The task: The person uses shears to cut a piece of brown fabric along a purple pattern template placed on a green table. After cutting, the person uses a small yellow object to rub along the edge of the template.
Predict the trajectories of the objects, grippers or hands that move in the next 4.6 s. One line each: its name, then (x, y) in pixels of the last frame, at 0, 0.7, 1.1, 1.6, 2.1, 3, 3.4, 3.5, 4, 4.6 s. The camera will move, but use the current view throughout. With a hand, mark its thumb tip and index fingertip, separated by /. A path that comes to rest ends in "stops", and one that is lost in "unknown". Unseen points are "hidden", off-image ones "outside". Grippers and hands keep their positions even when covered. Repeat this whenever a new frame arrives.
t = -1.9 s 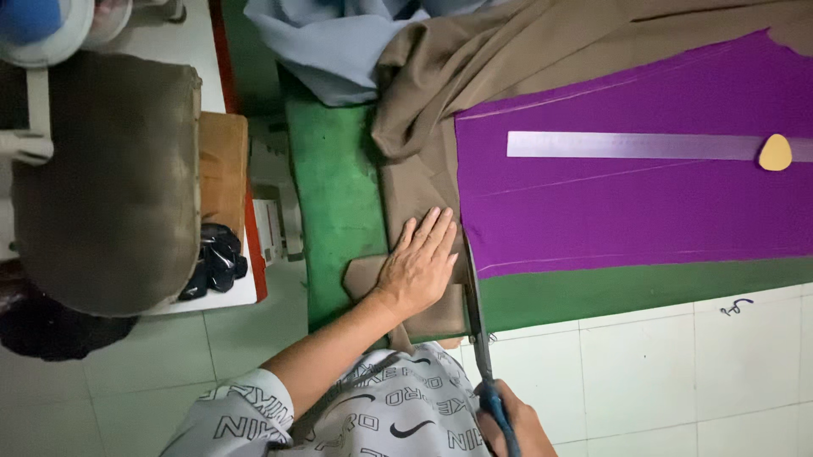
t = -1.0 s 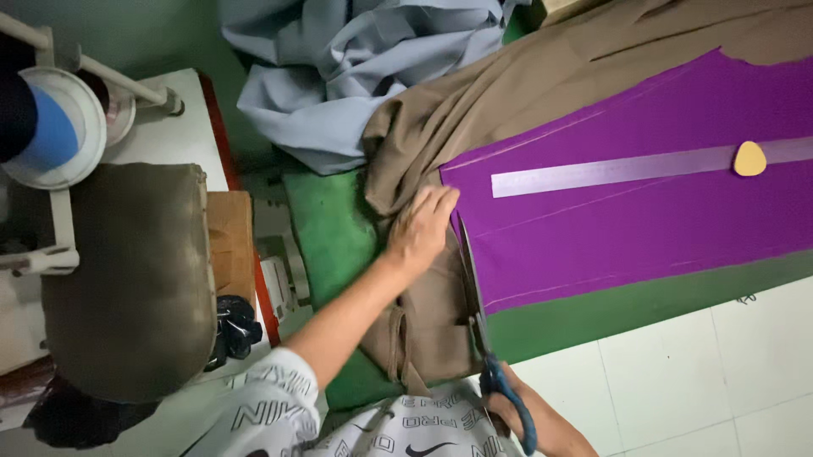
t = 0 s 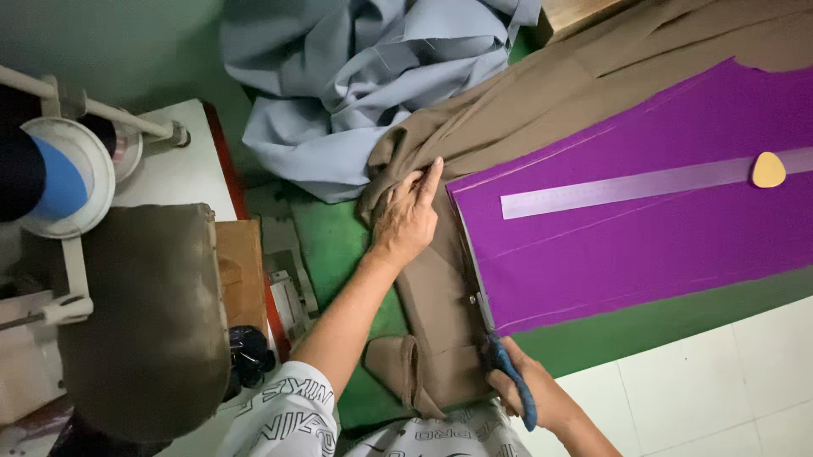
blue-handled shears: (484, 305) (480, 294) (483, 319) (547, 391) (747, 398) outside outside outside outside outside
large crumpled brown fabric: (489, 123) (499, 123) (503, 107) (505, 78) (464, 60) (464, 60) (511, 81) (513, 85) (560, 78) (660, 74)
left hand: (425, 207)/(437, 162) (429, 208)/(439, 164) (414, 183)/(434, 143) (430, 188)/(429, 158) (475, 218)/(437, 190) outside/(808, 99) outside outside outside outside
right hand: (492, 377)/(498, 372) (489, 365)/(495, 359) (493, 392)/(503, 385) outside/(569, 409) outside/(730, 421) (788, 348)/(800, 332) outside outside outside outside

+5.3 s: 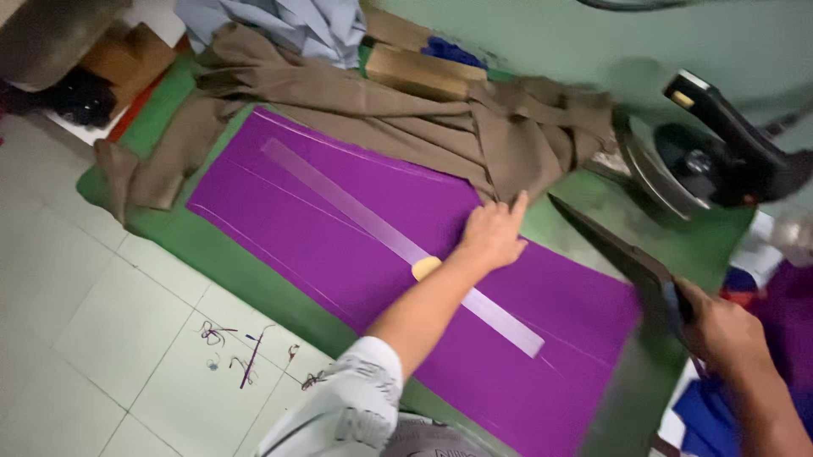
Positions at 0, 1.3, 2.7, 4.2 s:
blue-handled shears: (642, 264) (606, 215) stops
large crumpled brown fabric: (375, 117) (497, 179) stops
yellow tailor's chalk: (426, 268) (424, 269) outside outside
clear plastic ruler: (396, 242) (396, 242) (479, 339) (478, 344)
purple pattern template: (400, 267) (400, 267) (400, 267) (439, 260)
left hand: (525, 243)/(521, 194) (347, 251)/(326, 215) (494, 355)/(512, 355) (476, 446)/(498, 431)
right hand: (677, 318)/(675, 278) (419, 281)/(451, 263) outside outside

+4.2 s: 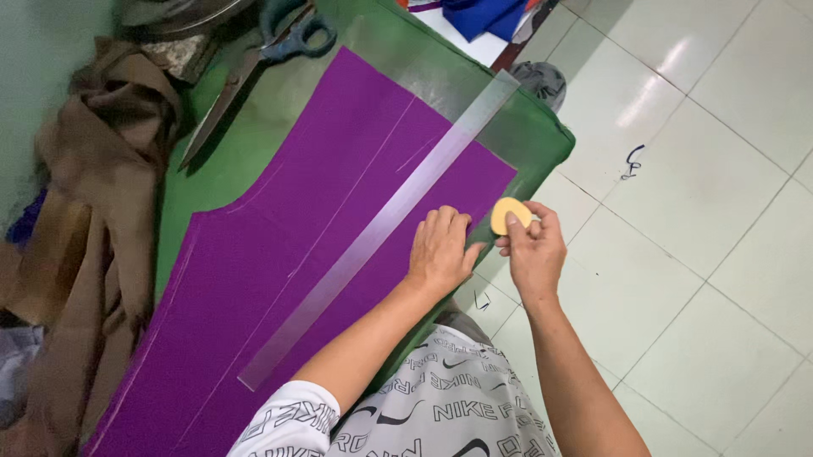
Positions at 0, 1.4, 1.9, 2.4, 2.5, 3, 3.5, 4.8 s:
yellow tailor's chalk: (511, 216) (513, 221) (487, 221) (515, 228) (508, 229) (483, 251) stops
flat brown fabric panel: hidden (480, 205) (479, 193) (463, 201) (464, 203) (473, 198) (479, 192) (460, 210)
left hand: (480, 246)/(468, 222) (457, 209)/(456, 211) (450, 208)/(455, 211) (426, 206)/(424, 196) (431, 206)/(424, 194) (444, 206)/(433, 196) (450, 209)/(443, 198) (402, 191)/(396, 184)
right hand: (513, 215)/(526, 206) (515, 220)/(526, 211) (488, 221)/(500, 212) (517, 228)/(530, 219) (515, 225)/(523, 215) (476, 217)/(471, 219) (468, 211)/(467, 220) (477, 224)/(478, 232)

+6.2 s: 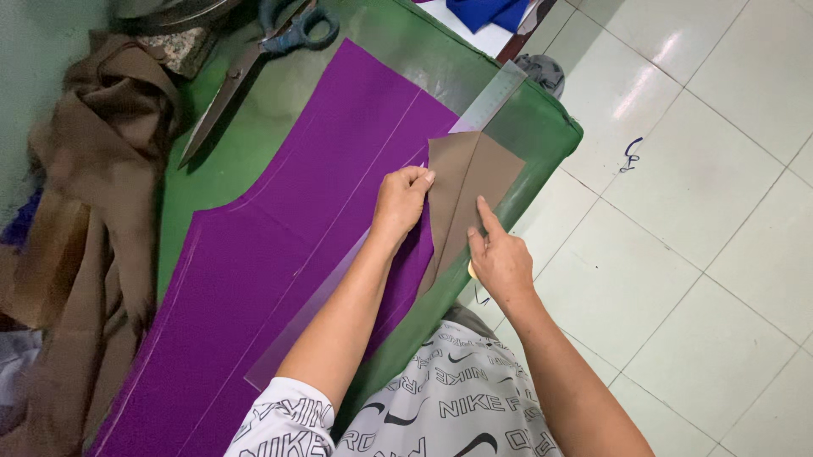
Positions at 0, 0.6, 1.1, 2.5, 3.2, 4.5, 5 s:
yellow tailor's chalk: (473, 269) (506, 203) (507, 192) (526, 178) (524, 177) (406, 323) (407, 318)
clear plastic ruler: (362, 248) (362, 248) (362, 248) (471, 232) (446, 253) outside outside
left hand: (429, 178)/(433, 180) (443, 183)/(438, 187) (514, 314)/(516, 307) (437, 238)/(447, 207) (430, 260)/(442, 226) (358, 343)/(370, 310) (305, 405)/(317, 369)
right hand: (474, 233)/(479, 203) (497, 196)/(512, 185) (504, 191)/(512, 175) (530, 179)/(541, 168) (523, 178)/(536, 164) (410, 319)/(419, 305) (404, 324)/(415, 307)

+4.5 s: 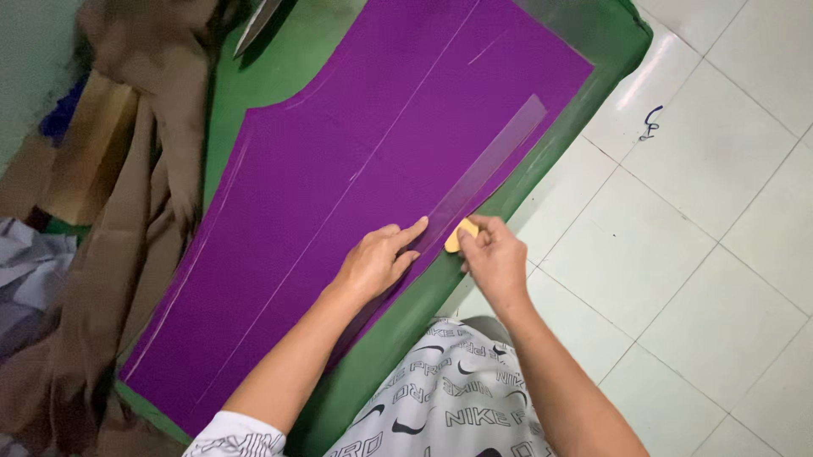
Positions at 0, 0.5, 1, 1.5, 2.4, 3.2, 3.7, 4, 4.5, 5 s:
yellow tailor's chalk: (461, 235) (463, 228) (417, 281) (349, 351) (289, 418) (381, 363) (547, 150) (561, 130) (552, 125) (560, 117)
clear plastic ruler: (428, 234) (371, 293) (312, 353) (309, 355) (267, 401) (298, 349) (438, 161) (467, 121) (454, 133) (454, 133)
flat brown fabric panel: hidden hidden hidden hidden hidden hidden hidden hidden (520, 152) (547, 89)
left hand: (412, 254)/(425, 221) (355, 318)/(368, 283) (296, 374)/(313, 338) (293, 375)/(308, 343) (256, 428)/(263, 395) (281, 382)/(288, 345) (441, 164)/(451, 133) (480, 128)/(483, 112) (551, 117)/(534, 89) (526, 119)/(521, 97)
right hand: (467, 228)/(474, 218) (462, 233)/(471, 218) (417, 280)/(428, 264) (346, 354)/(358, 335) (286, 420)/(299, 401) (381, 374)/(390, 348) (553, 154)/(565, 142) (565, 133)/(576, 122) (554, 128)/(565, 113) (563, 122)/(575, 108)

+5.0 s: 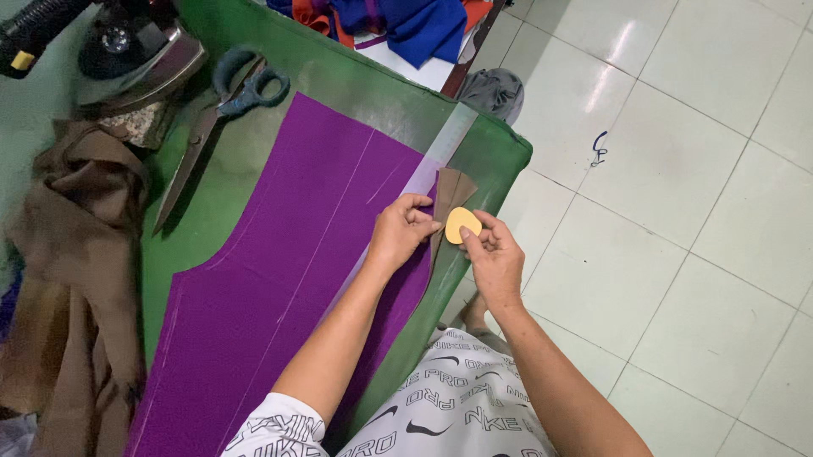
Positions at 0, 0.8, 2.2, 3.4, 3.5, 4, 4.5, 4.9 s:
yellow tailor's chalk: (462, 225) (480, 206) (486, 188) (422, 299) (403, 328) (397, 337) (365, 392) (363, 390)
clear plastic ruler: (370, 248) (374, 257) (415, 260) (375, 321) (376, 315) (328, 396) (310, 428) outside
left hand: (434, 226)/(429, 202) (391, 254)/(377, 236) (415, 276)/(417, 245) (365, 344)/(370, 316) (366, 343)/(370, 313) (316, 431)/(320, 397) outside/(297, 431) outside
right hand: (465, 231)/(476, 213) (479, 207)/(490, 194) (488, 191)/(497, 175) (419, 304)/(432, 290) (402, 330)/(416, 315) (396, 341)/(408, 327) (365, 395)/(377, 379) (363, 397)/(376, 379)

